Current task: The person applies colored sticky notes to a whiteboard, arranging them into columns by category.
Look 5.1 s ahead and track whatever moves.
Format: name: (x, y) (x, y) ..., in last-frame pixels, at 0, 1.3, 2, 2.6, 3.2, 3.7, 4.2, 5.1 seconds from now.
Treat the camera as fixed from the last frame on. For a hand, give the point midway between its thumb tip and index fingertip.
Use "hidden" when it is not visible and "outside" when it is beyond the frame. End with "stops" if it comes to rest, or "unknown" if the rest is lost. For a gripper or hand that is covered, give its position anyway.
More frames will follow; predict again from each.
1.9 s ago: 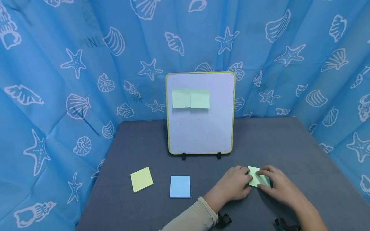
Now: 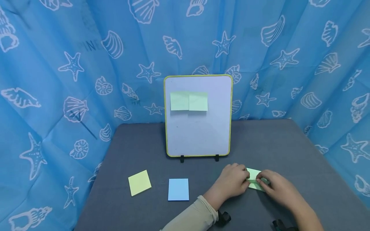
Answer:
green sticky note: (254, 176) (256, 176) (257, 175) (257, 175) (258, 174) (261, 173) (268, 170) (274, 160)
left hand: (253, 179) (254, 191) (254, 190) stops
right hand: (258, 182) (261, 177) (262, 177) (263, 177) (266, 174) (270, 171) (280, 168) (284, 160)

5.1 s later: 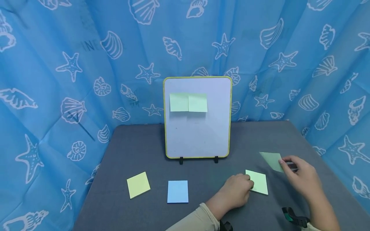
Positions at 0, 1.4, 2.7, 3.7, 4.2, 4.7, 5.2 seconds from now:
green sticky note: (273, 161) (239, 128) (219, 98) (219, 97) (218, 97) (218, 100) (218, 101)
left hand: (254, 189) (225, 151) (207, 107) (207, 103) (208, 108) (209, 103) (210, 102)
right hand: (283, 162) (252, 128) (226, 102) (228, 99) (226, 101) (223, 108) (221, 110)

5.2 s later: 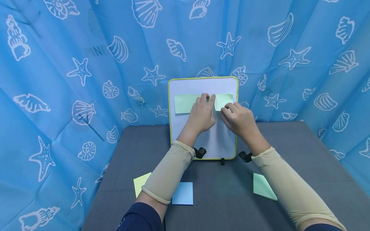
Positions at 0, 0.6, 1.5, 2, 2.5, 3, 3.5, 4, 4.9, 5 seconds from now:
left hand: (215, 103) (216, 104) (216, 104) (215, 104) (216, 104) (215, 104) (216, 105) (210, 117) (193, 156) (191, 160)
right hand: (226, 112) (225, 113) (222, 101) (232, 100) (237, 100) (238, 102) (238, 105) (233, 118) (210, 161) (207, 164)

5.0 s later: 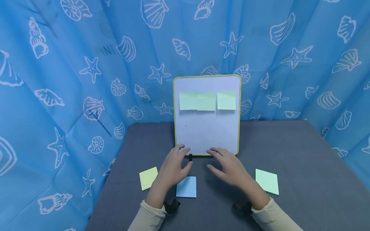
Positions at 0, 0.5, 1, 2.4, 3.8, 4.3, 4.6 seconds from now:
left hand: (195, 155) (185, 170) (186, 179) (187, 188) (186, 183) stops
right hand: (210, 159) (199, 176) (193, 187) (192, 189) (192, 183) stops

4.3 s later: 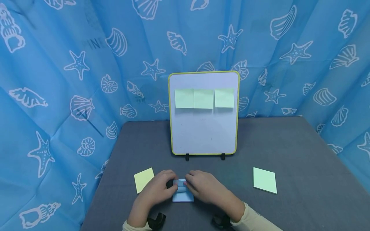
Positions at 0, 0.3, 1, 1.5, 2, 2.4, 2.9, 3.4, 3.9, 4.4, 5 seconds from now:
blue sticky note: (182, 185) (182, 185) (183, 186) (182, 185) (181, 184) (182, 183) (182, 182) (183, 180) (184, 177) (189, 170) (197, 147)
left hand: (182, 183) (182, 183) (185, 185) (183, 183) (182, 192) (184, 199) stops
right hand: (188, 185) (189, 185) (189, 187) (188, 185) (188, 184) (189, 184) (189, 184) (191, 182) (192, 176) (199, 167) (207, 150)

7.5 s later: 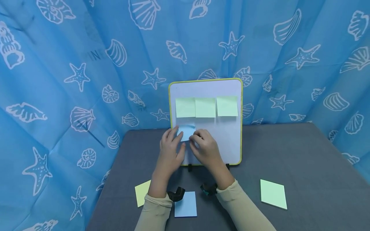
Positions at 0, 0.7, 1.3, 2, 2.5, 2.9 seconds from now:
right hand: (194, 140) (193, 142) (192, 139) (188, 137) stops

